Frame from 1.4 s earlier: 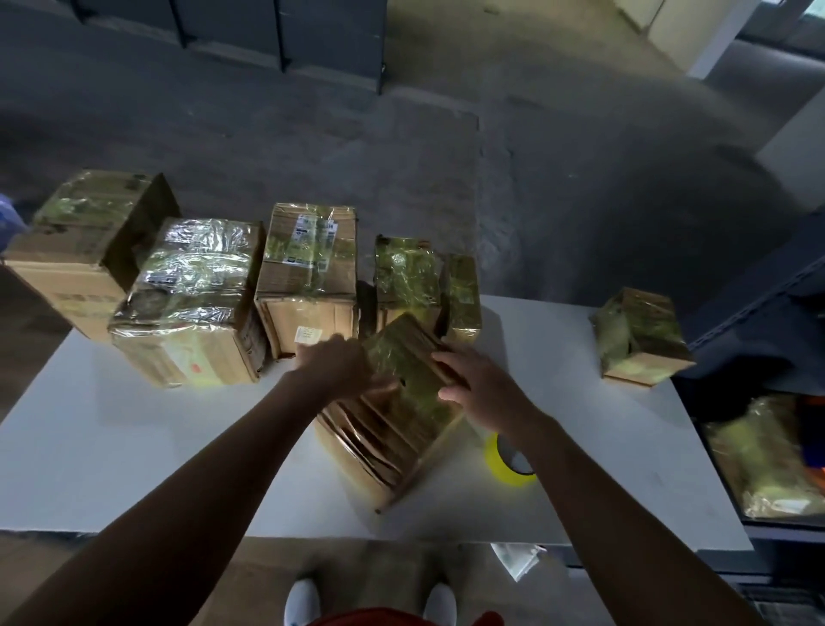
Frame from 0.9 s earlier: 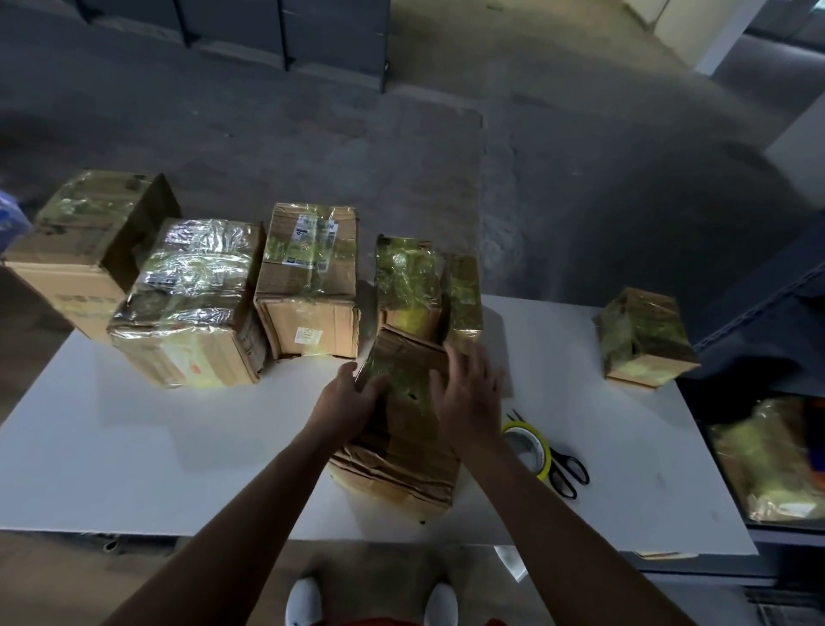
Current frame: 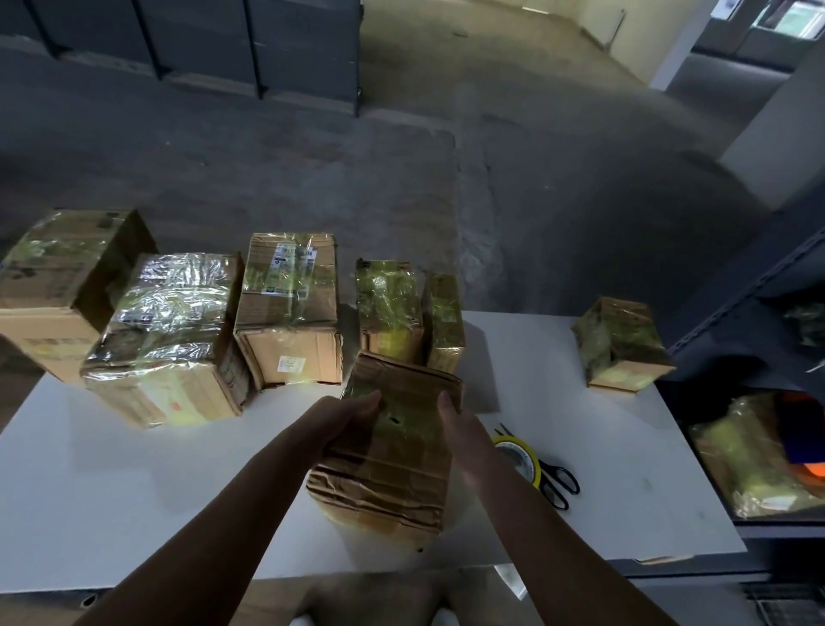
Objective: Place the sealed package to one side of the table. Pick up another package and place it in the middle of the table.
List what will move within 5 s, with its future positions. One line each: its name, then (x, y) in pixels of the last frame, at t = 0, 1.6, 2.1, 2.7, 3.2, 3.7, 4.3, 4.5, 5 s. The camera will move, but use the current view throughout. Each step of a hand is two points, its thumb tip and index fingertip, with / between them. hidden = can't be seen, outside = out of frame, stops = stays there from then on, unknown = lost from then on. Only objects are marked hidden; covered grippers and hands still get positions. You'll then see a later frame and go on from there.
creased brown cardboard box: (387, 441) hidden hidden (555, 341) (561, 352) (559, 327) (567, 329) stops
slim cardboard box with green stripe: (443, 321) (443, 321) (443, 321) (443, 321) (443, 321) (443, 321) (481, 300) (463, 302) (445, 328)

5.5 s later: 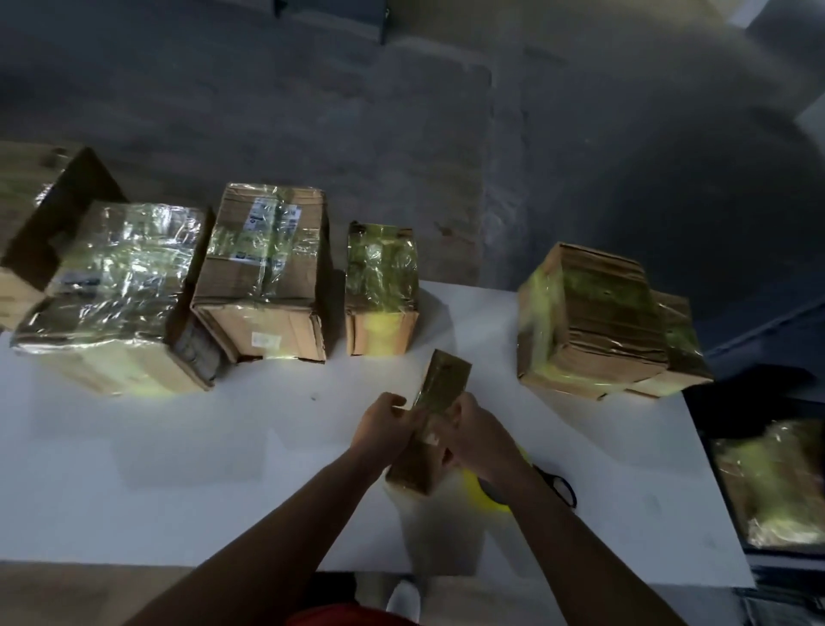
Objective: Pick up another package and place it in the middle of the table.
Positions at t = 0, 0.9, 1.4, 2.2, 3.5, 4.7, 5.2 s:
slim cardboard box with green stripe: (431, 421) (364, 442) (365, 440) (374, 439) (376, 428) (389, 439) (384, 437)
left hand: (423, 405)/(410, 403) (356, 462)/(347, 455) (322, 454)/(337, 450) (328, 453)/(322, 448) (345, 434)/(357, 435) (358, 441)/(352, 412) (444, 486)/(444, 468)
right hand: (428, 414)/(442, 410) (376, 459)/(391, 447) (366, 461)/(388, 453) (392, 456)/(416, 447) (388, 435)/(385, 449) (450, 456)/(444, 433) (524, 462)/(533, 455)

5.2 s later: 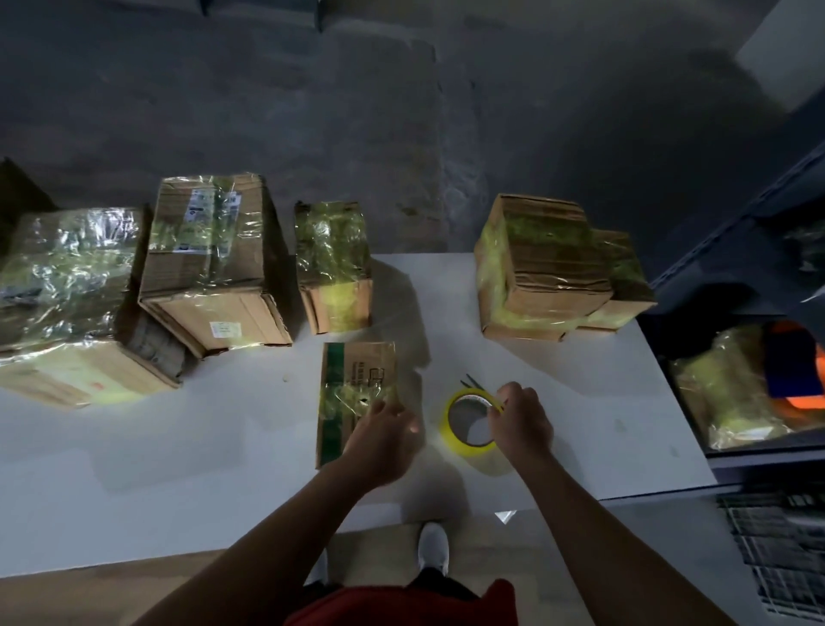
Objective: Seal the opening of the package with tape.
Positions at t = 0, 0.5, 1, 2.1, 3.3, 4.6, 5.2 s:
yellow tape roll: (470, 421) (460, 411) (428, 401) (382, 384) (353, 398) (348, 398) (400, 389)
left hand: (417, 438)/(416, 423) (395, 404)/(408, 402) (405, 357)/(416, 360) (344, 371)/(347, 378) (312, 393)/(310, 400) (325, 391)/(323, 399) (321, 391)/(318, 402)
right hand: (493, 406)/(501, 398) (481, 393)/(488, 392) (440, 372)/(440, 366) (406, 360)/(395, 383) (335, 370)/(364, 390) (331, 366)/(355, 389) (384, 375)/(416, 377)

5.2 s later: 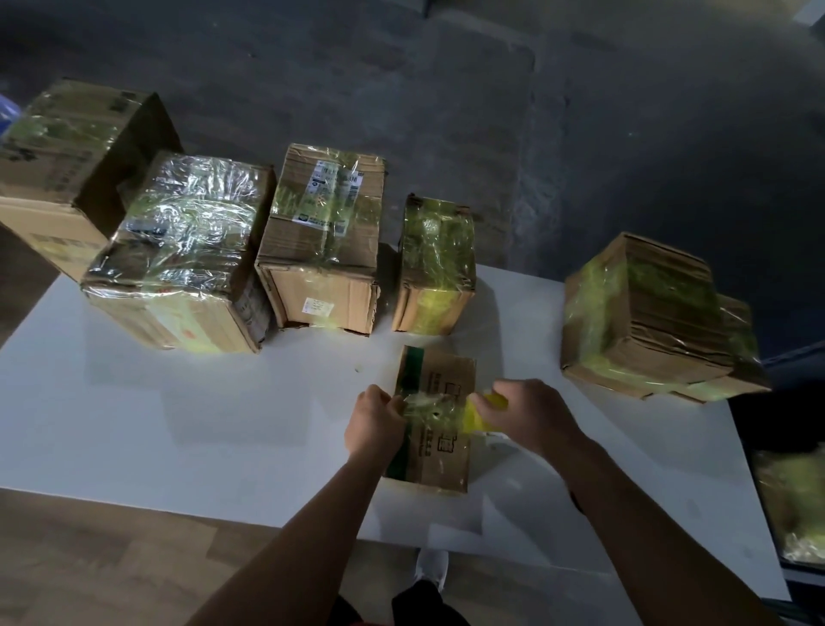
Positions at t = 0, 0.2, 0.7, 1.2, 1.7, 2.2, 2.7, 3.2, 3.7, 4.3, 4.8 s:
slim cardboard box with green stripe: (432, 419) (434, 419) (437, 419) (449, 425) (447, 422) (437, 404) (436, 399) (433, 391) (438, 390) (422, 383) (408, 404)
yellow tape roll: (486, 416) (484, 413) (497, 424) (515, 440) (516, 441) (504, 416) (478, 399) (469, 399) (480, 407) (455, 399) (428, 394)
left hand: (395, 392)/(389, 403) (407, 393)/(391, 390) (419, 401)/(390, 391) (446, 412)/(401, 394) (500, 477)/(466, 409) (469, 442)/(466, 385) (456, 432)/(439, 375) (458, 432)/(441, 366) (447, 434)/(427, 367) (442, 436)/(437, 366) (399, 436)/(379, 377)
right hand: (472, 397)/(512, 411) (472, 391)/(510, 408) (482, 399)/(518, 412) (503, 418)/(532, 432) (505, 415)/(532, 431) (490, 387)/(520, 409) (464, 367)/(495, 387) (451, 365)/(487, 386) (470, 377)/(502, 398) (446, 378)/(461, 392) (419, 375)/(442, 386)

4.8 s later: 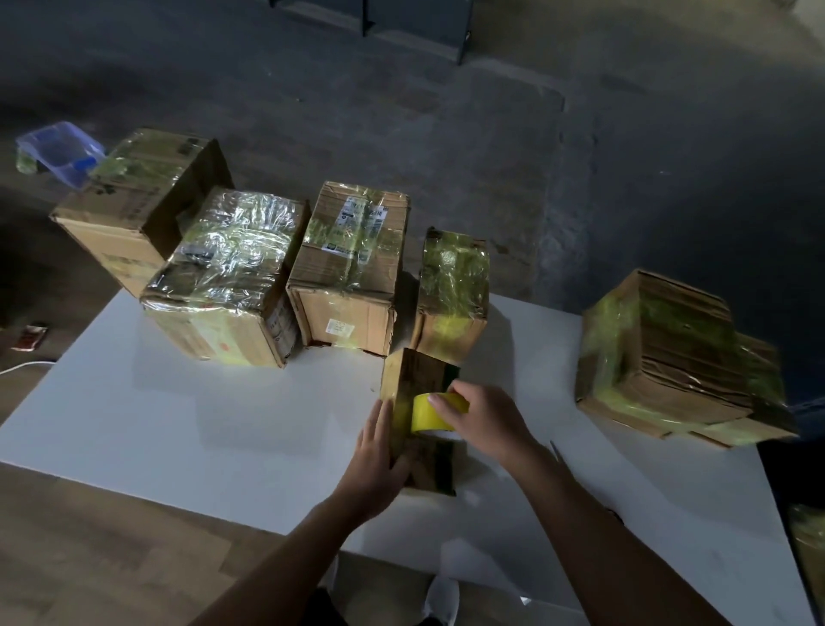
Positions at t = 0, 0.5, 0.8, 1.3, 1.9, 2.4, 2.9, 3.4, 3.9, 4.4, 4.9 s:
yellow tape roll: (437, 414) (411, 417) (436, 423) (432, 420) (472, 439) (482, 442) (490, 438) (486, 417) (471, 425) stops
left hand: (408, 454)/(392, 396) (398, 459)/(391, 406) (399, 461)/(392, 401) (402, 466)/(407, 412) (450, 478)/(434, 416) (432, 498)/(459, 440) (441, 487)/(470, 449) (429, 520)/(437, 461) (417, 519)/(424, 438) (419, 502)/(444, 424) (425, 497)/(444, 447)
right hand: (429, 396)/(451, 408) (402, 388)/(420, 406) (424, 386)/(444, 396) (428, 400)/(451, 416) (466, 420)/(493, 439) (478, 416)/(501, 437) (486, 408)/(514, 432) (483, 392)/(521, 416) (464, 400)/(496, 423) (456, 402)/(486, 425) (464, 402)/(493, 427)

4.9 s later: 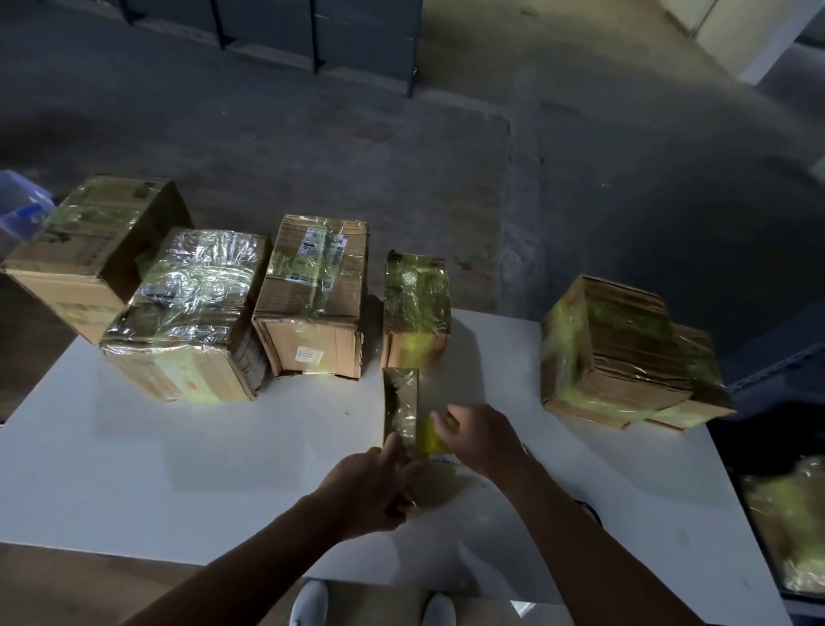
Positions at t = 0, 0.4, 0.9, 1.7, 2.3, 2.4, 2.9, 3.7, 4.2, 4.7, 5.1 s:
slim cardboard box with green stripe: (401, 436) (423, 449) (417, 454) (418, 453) (423, 452) (420, 454) (423, 452) (418, 450) (424, 452) (424, 452) (412, 430)
yellow tape roll: (438, 436) (442, 438) (400, 433) (438, 442) (447, 447) (445, 447) (489, 451) (487, 468) (489, 465) (486, 470) (486, 478)
left hand: (405, 512)/(420, 461) (419, 540)/(413, 472) (374, 531)/(378, 493) (394, 532)/(417, 498) (419, 526)/(414, 433) (411, 526)/(414, 434) (406, 512)/(408, 433) (421, 501)/(442, 439) (435, 506)/(468, 472) (409, 533)/(453, 490) (406, 494)/(438, 447)
right hand: (434, 414)/(463, 434) (433, 416)/(451, 432) (396, 425)/(408, 426) (430, 419)/(445, 410) (436, 428)/(464, 439) (434, 431)/(461, 440) (475, 434)/(506, 449) (481, 448)/(498, 455) (483, 445)/(498, 445) (482, 444)/(493, 452) (492, 453)/(510, 477)

